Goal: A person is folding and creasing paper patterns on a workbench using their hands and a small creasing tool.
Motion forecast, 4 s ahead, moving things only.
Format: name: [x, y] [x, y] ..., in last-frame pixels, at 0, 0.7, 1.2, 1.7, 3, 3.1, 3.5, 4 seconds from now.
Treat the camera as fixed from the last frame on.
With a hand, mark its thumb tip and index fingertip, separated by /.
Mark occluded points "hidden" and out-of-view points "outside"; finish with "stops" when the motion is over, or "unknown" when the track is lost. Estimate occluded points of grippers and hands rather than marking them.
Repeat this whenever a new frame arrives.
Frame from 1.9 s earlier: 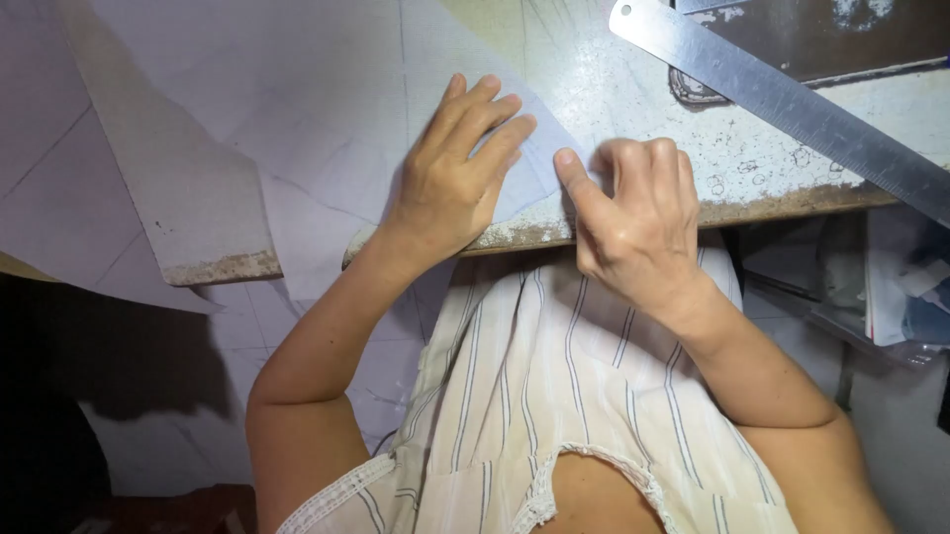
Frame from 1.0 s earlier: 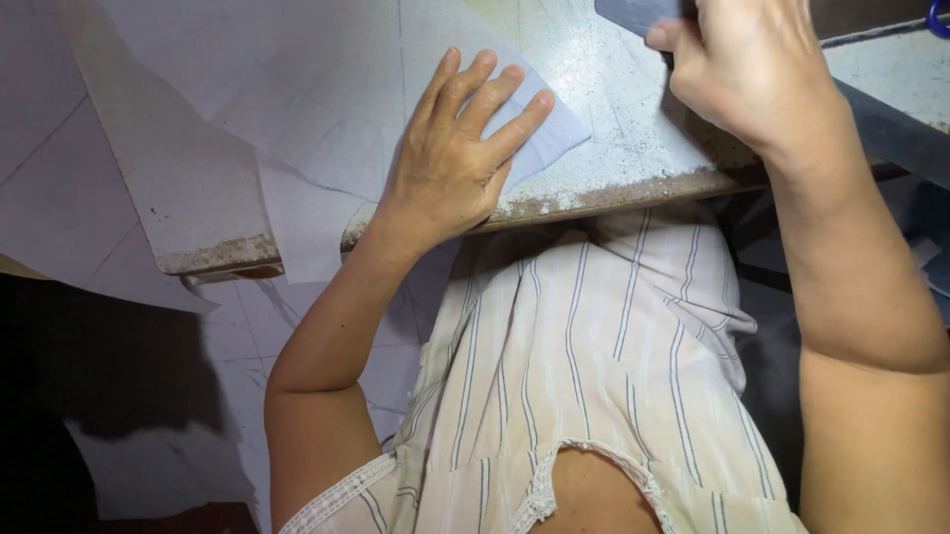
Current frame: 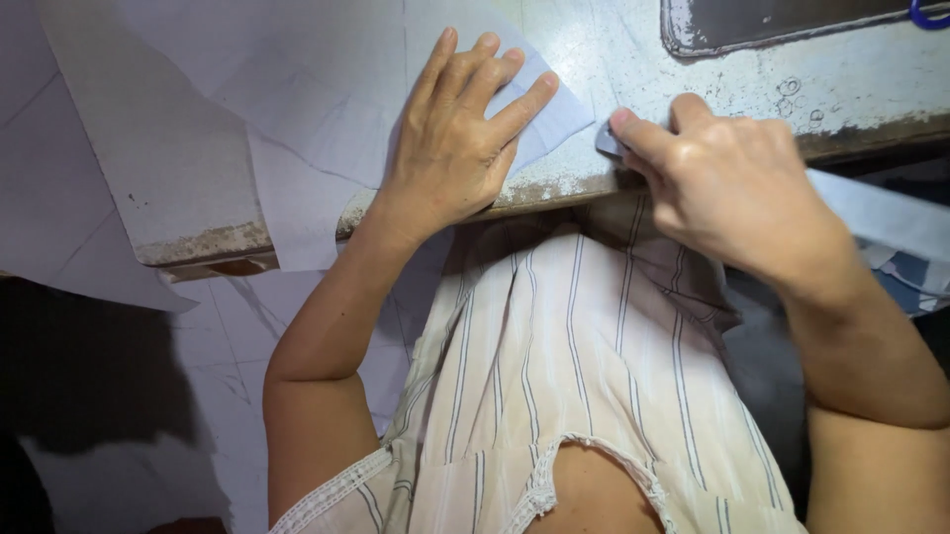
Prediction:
translucent white pattern sheet: [315, 77] [319, 87] [319, 64] [315, 68] [222, 31] [209, 23] outside outside
steel ruler: [839, 202] [765, 162] [846, 172] [879, 155] [815, 79] stops
left hand: [507, 115]/[552, 80] [520, 116]/[524, 101] [521, 124]/[523, 109] [530, 133]/[532, 68] outside outside [522, 110]/[546, 95] [584, 135]/[565, 42]
right hand: [639, 166]/[616, 114] [597, 105]/[562, 52] [606, 119]/[595, 77] [652, 130]/[641, 98] [581, 175]/[512, 161] [668, 126]/[513, 126] [593, 130]/[568, 52] [604, 147]/[572, 79]

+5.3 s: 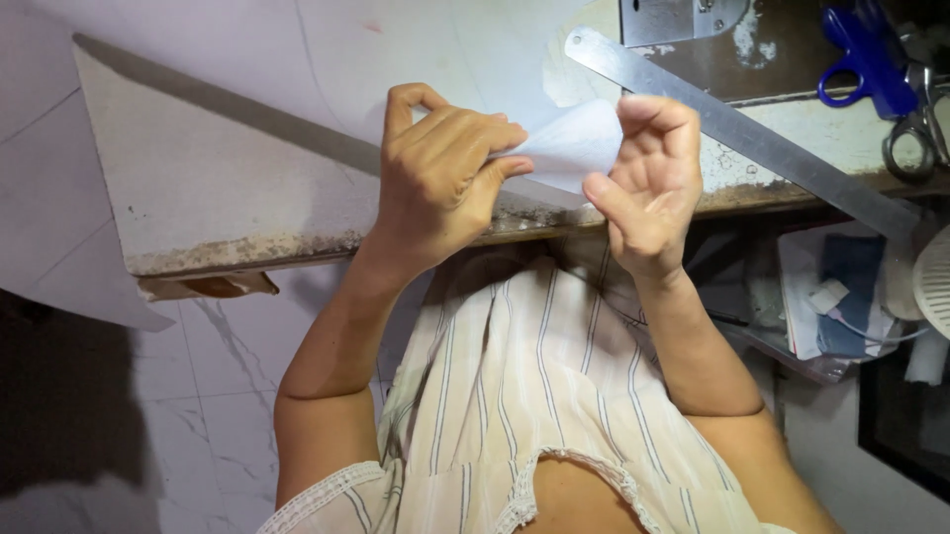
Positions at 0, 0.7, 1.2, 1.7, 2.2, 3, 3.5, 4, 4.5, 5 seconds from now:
translucent white pattern sheet: [341, 52] [342, 55] [339, 67] [323, 83] [323, 86] [329, 78] [329, 85] [328, 86] [334, 81] [338, 80]
left hand: [539, 144]/[517, 146] [546, 155]/[520, 151] [547, 156]/[518, 153] [568, 159]/[530, 135] [557, 149]/[527, 150] [511, 120]/[523, 119] [556, 154]/[531, 132] [544, 150]/[533, 143] [539, 144]/[533, 151] [545, 141]/[531, 158]
right hand: [591, 180]/[632, 108] [589, 152]/[597, 134] [592, 151]/[602, 146] [600, 149]/[617, 147] [599, 146]/[614, 148] [608, 150]/[626, 156] [608, 157]/[625, 157] [603, 159]/[620, 160] [601, 165]/[617, 162] [598, 168]/[622, 167]

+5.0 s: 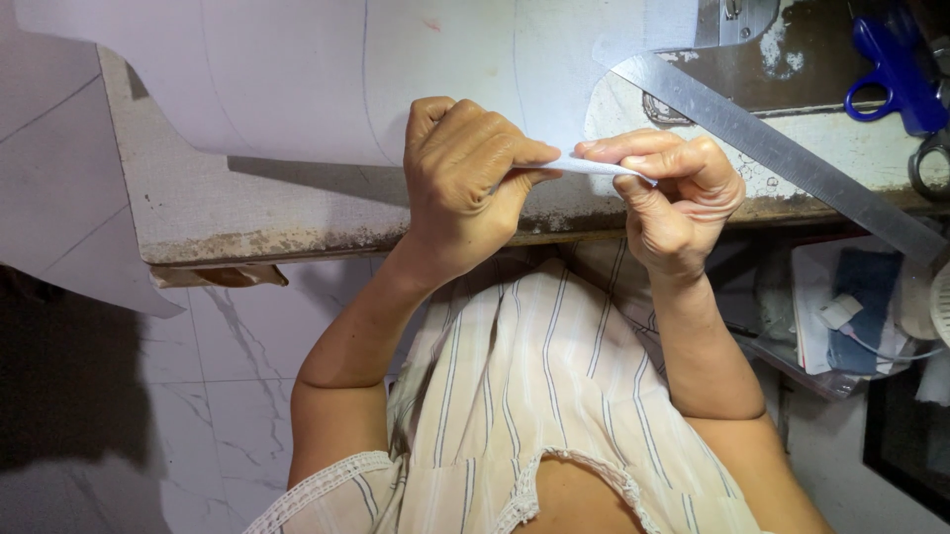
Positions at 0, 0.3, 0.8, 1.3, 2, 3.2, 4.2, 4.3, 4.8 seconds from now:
translucent white pattern sheet: [361, 77] [362, 79] [362, 75] [359, 85] [388, 153] [375, 119] [385, 125] [385, 119] [380, 114]
steel ruler: [775, 150] [775, 150] [775, 150] [775, 150] [775, 150] [775, 150] [801, 163] [809, 171] [792, 232]
left hand: [566, 146]/[551, 162] [561, 147]/[546, 165] [551, 147]/[546, 170] [538, 145]/[536, 177] [530, 158]/[536, 187] [538, 157]/[532, 123] [527, 159]/[564, 139] [530, 158]/[556, 146] [519, 167]/[529, 164]
right hand: [618, 175]/[643, 175] [615, 178]/[633, 176] [609, 184]/[632, 168] [595, 176]/[606, 166] [581, 174]/[604, 192] [550, 206]/[571, 178] [660, 99]/[684, 83] [671, 95]/[687, 90] [602, 158]/[589, 113]

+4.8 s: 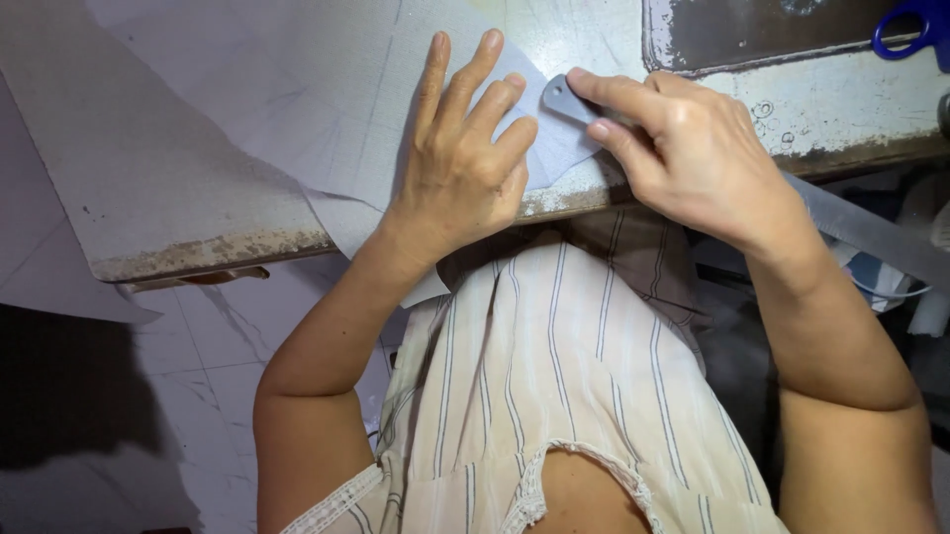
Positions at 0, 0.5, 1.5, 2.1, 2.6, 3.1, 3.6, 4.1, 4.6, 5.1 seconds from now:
translucent white pattern sheet: [334, 96] [338, 102] [296, 69] [176, 76] outside [339, 13] [314, 67] [318, 76] [311, 56] [305, 51]
steel ruler: [809, 205] [788, 187] [780, 86] [761, 76] stops
left hand: [500, 145]/[512, 141] [499, 139]/[512, 137] [525, 146]/[528, 40] [479, 40]/[458, 36] [420, 138]/[469, 176] [482, 153]/[489, 193] [557, 188]/[516, 105] [559, 156]/[516, 132] [563, 143]/[515, 97] [583, 149]/[495, 55]
right hand: [593, 129]/[576, 75] [618, 137]/[571, 63] [622, 12]/outside [577, 200]/[538, 179] [651, 134]/[588, 107] [668, 212]/[633, 203] [617, 147]/[552, 116] [627, 141]/[565, 97] [596, 133]/[627, 92] [578, 126]/[627, 12]

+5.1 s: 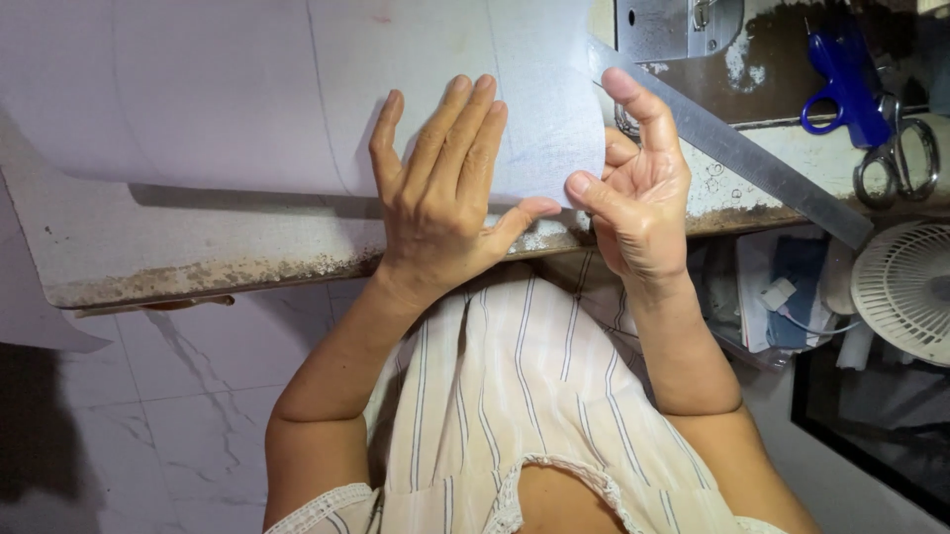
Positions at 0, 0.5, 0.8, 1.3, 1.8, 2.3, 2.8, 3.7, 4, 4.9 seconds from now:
translucent white pattern sheet: [319, 92] [320, 92] [322, 91] [324, 92] [325, 94] [328, 100] [332, 94] [47, 235] [397, 194] [337, 115]
left hand: [574, 196]/[499, 109] [558, 177]/[494, 110] [558, 177]/[497, 112] [557, 177]/[496, 116] [556, 174]/[499, 121] [550, 153]/[516, 146] [533, 140]/[512, 152] [297, 170]/[354, 250] [466, 106]/[472, 110] [485, 149]/[516, 148]
right hand: [570, 176]/[613, 80] [561, 165]/[576, 119] [558, 161]/[577, 128] [556, 153]/[570, 141] [558, 149]/[568, 143] [560, 149]/[572, 144] [561, 148]/[572, 147] [420, 212]/[443, 200] [511, 172]/[523, 159] [544, 193]/[538, 170]

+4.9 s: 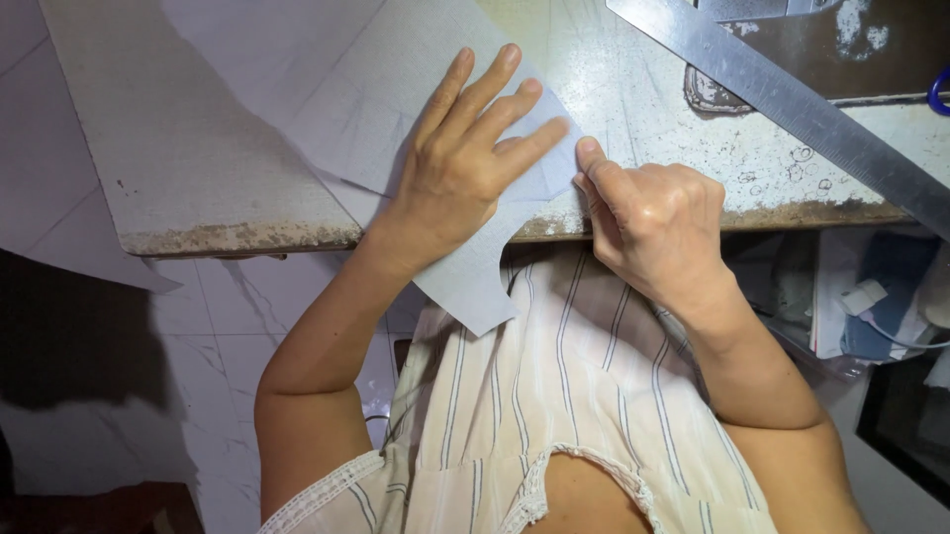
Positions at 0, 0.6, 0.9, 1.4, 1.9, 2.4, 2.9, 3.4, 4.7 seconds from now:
translucent white pattern sheet: [371, 82] [369, 93] [365, 96] [362, 99] [365, 97] [305, 44] [308, 10] [330, 25] [355, 80]
steel ruler: [791, 104] [838, 130] [811, 160] [792, 226] [875, 267] [801, 107] [801, 107] [801, 107] [798, 136]
left hand: [524, 123]/[558, 124] [520, 157]/[565, 138] [516, 155]/[556, 142] [516, 156]/[540, 153] [526, 156]/[544, 147] [521, 171]/[564, 133] [510, 152]/[553, 121] [499, 139]/[545, 118] [543, 159]/[552, 134]
right hand: [588, 173]/[583, 147] [707, 22]/[702, 17] [665, 66]/[667, 45] [585, 141]/[570, 88] [651, 213]/[640, 168] [663, 191]/[656, 191] [688, 216]/[684, 222] [700, 203]/[699, 201] [639, 31]/outside

